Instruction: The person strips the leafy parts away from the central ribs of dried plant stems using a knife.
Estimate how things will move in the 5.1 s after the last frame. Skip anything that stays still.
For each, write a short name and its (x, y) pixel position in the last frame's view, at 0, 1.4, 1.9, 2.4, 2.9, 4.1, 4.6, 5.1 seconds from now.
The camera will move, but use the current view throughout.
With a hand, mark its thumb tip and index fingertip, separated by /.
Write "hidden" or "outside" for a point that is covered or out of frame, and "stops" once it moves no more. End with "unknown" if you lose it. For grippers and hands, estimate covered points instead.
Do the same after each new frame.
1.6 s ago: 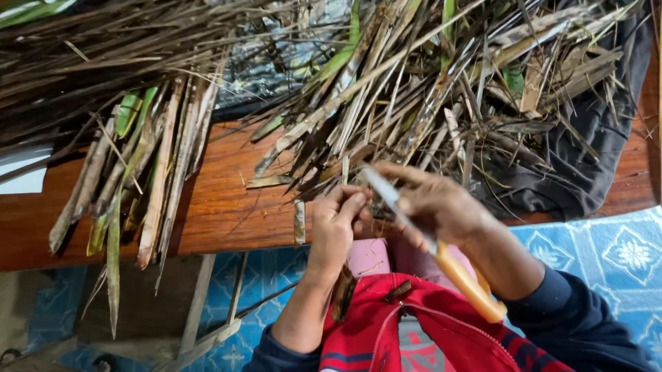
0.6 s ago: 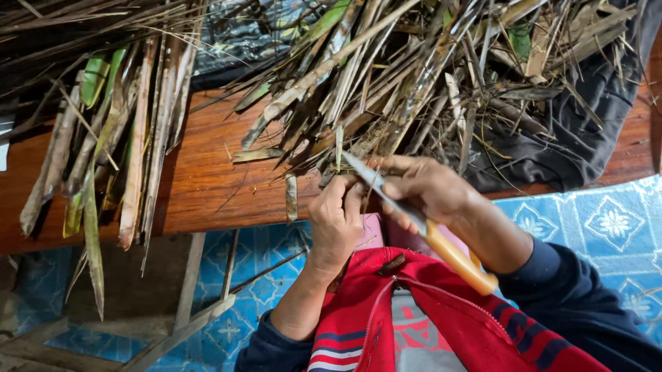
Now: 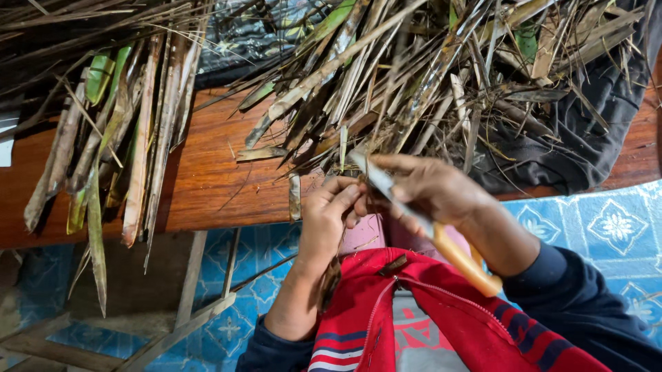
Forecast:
knife with a yellow-orange handle: (434, 231) (415, 188) (500, 71) (521, 113) (532, 188) (434, 240) (447, 229) (437, 237)
long thin dried leaf rib: (365, 182) (358, 147) (286, 165) (205, 152) (167, 170) (355, 165) (357, 168) (356, 172)
long tan dried leaf strip: hidden hidden (448, 39) (461, 46) (448, 55) stops
left hand: (355, 188)/(365, 187) (354, 158)/(359, 163) (270, 166)/(281, 161) (194, 148)/(198, 135) (160, 187)/(149, 174) (360, 170)/(365, 174) (354, 170)/(356, 169) (357, 170)/(357, 180)
right hand: (398, 196)/(373, 161) (393, 136)/(386, 110) (513, 7)/outside (519, 61)/(521, 39) (504, 141)/(489, 103) (389, 186)/(368, 150) (403, 174)/(381, 140) (391, 182)/(373, 154)

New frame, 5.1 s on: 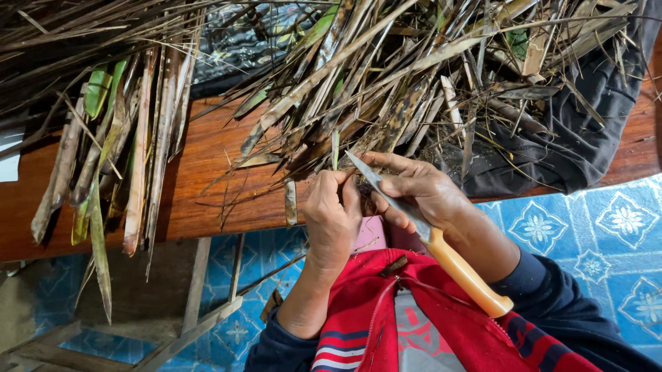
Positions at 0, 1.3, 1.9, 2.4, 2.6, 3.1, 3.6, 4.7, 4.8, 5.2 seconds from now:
knife with a yellow-orange handle: (432, 238) (487, 180) (424, 248) (430, 228) (437, 213) (477, 167) (508, 166) (445, 227) (458, 212) (442, 225)
long thin dried leaf rib: (350, 176) (305, 203) (343, 178) (347, 186) (349, 193) (324, 210) (302, 203) (357, 188) (347, 196) (360, 178)
left hand: (351, 173)/(350, 184) (299, 205)/(302, 206) (341, 181)/(342, 183) (344, 191)/(344, 193) (347, 199)/(348, 202) (321, 213)/(322, 216) (298, 211)/(303, 208) (352, 194)/(356, 193) (342, 205)/(346, 202) (355, 182)/(361, 172)
right hand: (385, 184)/(366, 157) (468, 118)/(449, 81) (375, 197)/(357, 163) (387, 174)/(371, 147) (401, 152)/(384, 126) (452, 101)/(442, 69) (502, 73)/(489, 46) (406, 172)/(391, 140) (425, 150)/(410, 116) (404, 168)/(390, 135)

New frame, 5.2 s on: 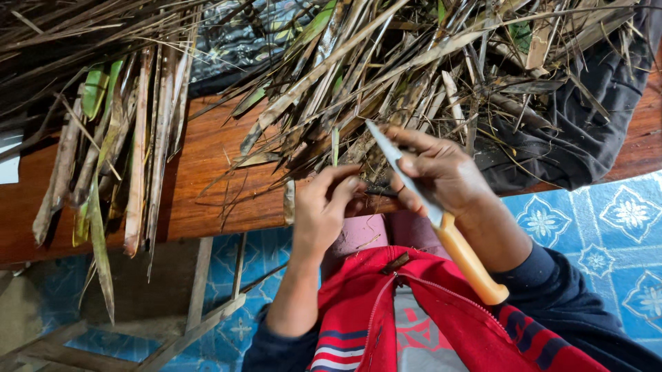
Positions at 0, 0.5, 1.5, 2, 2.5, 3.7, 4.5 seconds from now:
knife with a yellow-orange handle: (443, 222) (437, 231) (431, 240) (431, 217) (474, 169) (442, 236) (460, 205)
long thin dried leaf rib: (360, 176) (358, 166) (351, 169) (362, 177) (350, 194) (359, 178) (349, 182)
left hand: (355, 180)/(361, 170) (361, 164)/(363, 168) (351, 170)/(353, 169) (358, 181)/(361, 177) (345, 201)/(352, 205) (352, 182)/(358, 178) (346, 189)/(349, 187)
right hand: (404, 165)/(390, 132) (391, 179)/(371, 149) (384, 192)/(364, 156) (396, 161)/(378, 133) (463, 99)/(457, 66) (395, 188)/(369, 156) (433, 144)/(419, 106)

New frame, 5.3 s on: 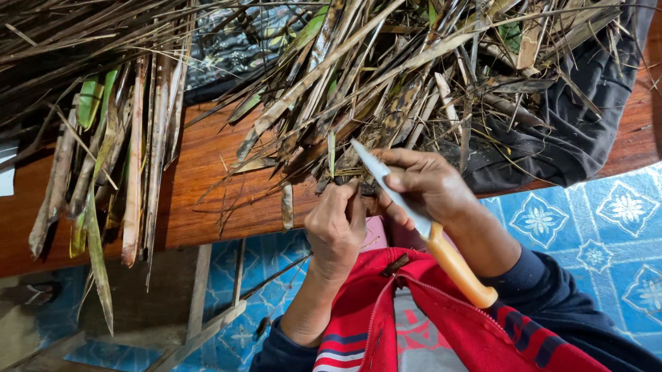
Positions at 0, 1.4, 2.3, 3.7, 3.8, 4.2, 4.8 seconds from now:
knife with a yellow-orange handle: (432, 232) (457, 194) (476, 181) (475, 178) (458, 203) (441, 218) (440, 220)
long thin dried leaf rib: (357, 183) (349, 201) (319, 194) (337, 201) (340, 198) (334, 207) (319, 194)
left hand: (357, 186)/(359, 190) (346, 205)/(349, 210) (317, 195)/(318, 201) (332, 207)/(336, 212) (337, 204)/(343, 206) (335, 214)/(340, 218) (315, 201)/(319, 196)
right hand: (391, 182)/(376, 156) (431, 132)/(419, 114) (460, 112)/(449, 83) (454, 109)/(435, 85) (423, 143)/(402, 117) (404, 163)/(386, 141) (406, 163)/(397, 133)

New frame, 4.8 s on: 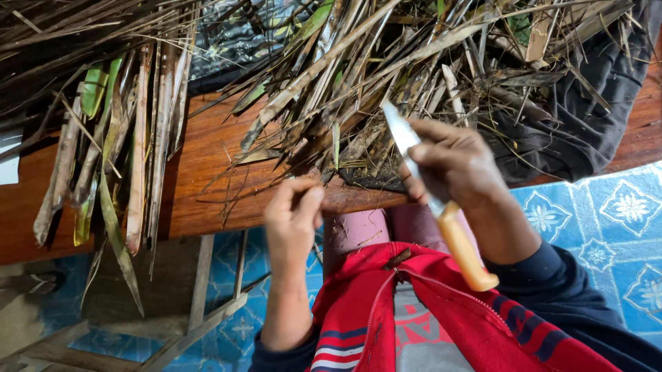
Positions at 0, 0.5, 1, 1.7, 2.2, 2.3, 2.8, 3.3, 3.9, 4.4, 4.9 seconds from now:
knife with a yellow-orange handle: (445, 213) (429, 229) (497, 184) (469, 203) (470, 186) (482, 185) (453, 236) (455, 190) (445, 215) (441, 211) (427, 217)
long thin dried leaf rib: (323, 185) (362, 182) (273, 186) (306, 182) (180, 229) (102, 231) (296, 145) (318, 178) (327, 197) (312, 212) (313, 189)
left hand: (319, 192)/(323, 187) (358, 183)/(357, 181) (266, 192)/(265, 190) (302, 181)/(298, 182) (120, 223)/(120, 212) (86, 233)/(77, 220) (287, 151)/(280, 159) (323, 187)/(311, 190) (324, 211)/(314, 216) (305, 219)/(289, 230) (335, 194)/(313, 182)
right hand: (411, 155)/(403, 124) (383, 179)/(365, 162) (485, 108)/(465, 81) (446, 135)/(430, 102) (456, 119)/(436, 95) (469, 117)/(450, 93) (423, 177)/(397, 146) (429, 131)/(407, 96) (407, 173)/(378, 125) (404, 163)/(381, 125) (396, 158)/(377, 127)

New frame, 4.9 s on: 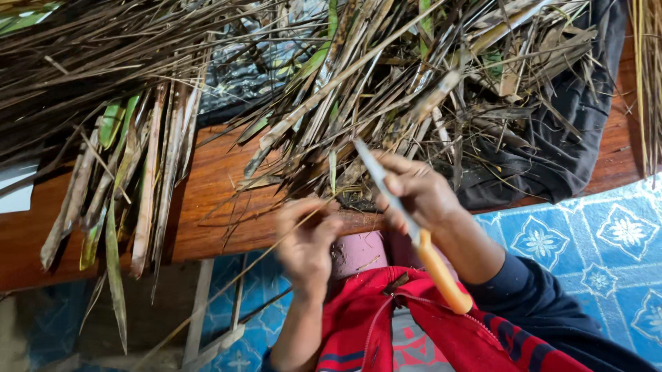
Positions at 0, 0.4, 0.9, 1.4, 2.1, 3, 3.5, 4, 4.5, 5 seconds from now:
knife with a yellow-orange handle: (422, 239) (439, 231) (422, 229) (423, 201) (424, 215) (421, 247) (422, 234) (416, 261) (439, 215) (417, 241)
long thin dried leaf rib: (313, 214) (321, 218) (342, 216) (308, 200) (339, 206) (338, 222) (341, 213) (332, 207) (319, 209) (332, 210)
left hand: (334, 218)/(313, 207) (328, 218)/(327, 215) (354, 205)/(347, 205) (318, 194)/(316, 194) (343, 205)/(338, 205) (352, 209)/(347, 205) (345, 213)/(339, 213) (339, 201)/(331, 204) (324, 211)/(320, 216) (333, 211)/(330, 219)
right hand: (390, 184)/(372, 156) (404, 179)/(393, 152) (382, 181)/(372, 167) (402, 144)/(394, 114) (391, 160)/(378, 148) (379, 193)/(356, 178) (385, 186)/(370, 174) (367, 210)/(346, 184) (411, 153)/(392, 133) (384, 187)/(369, 172)

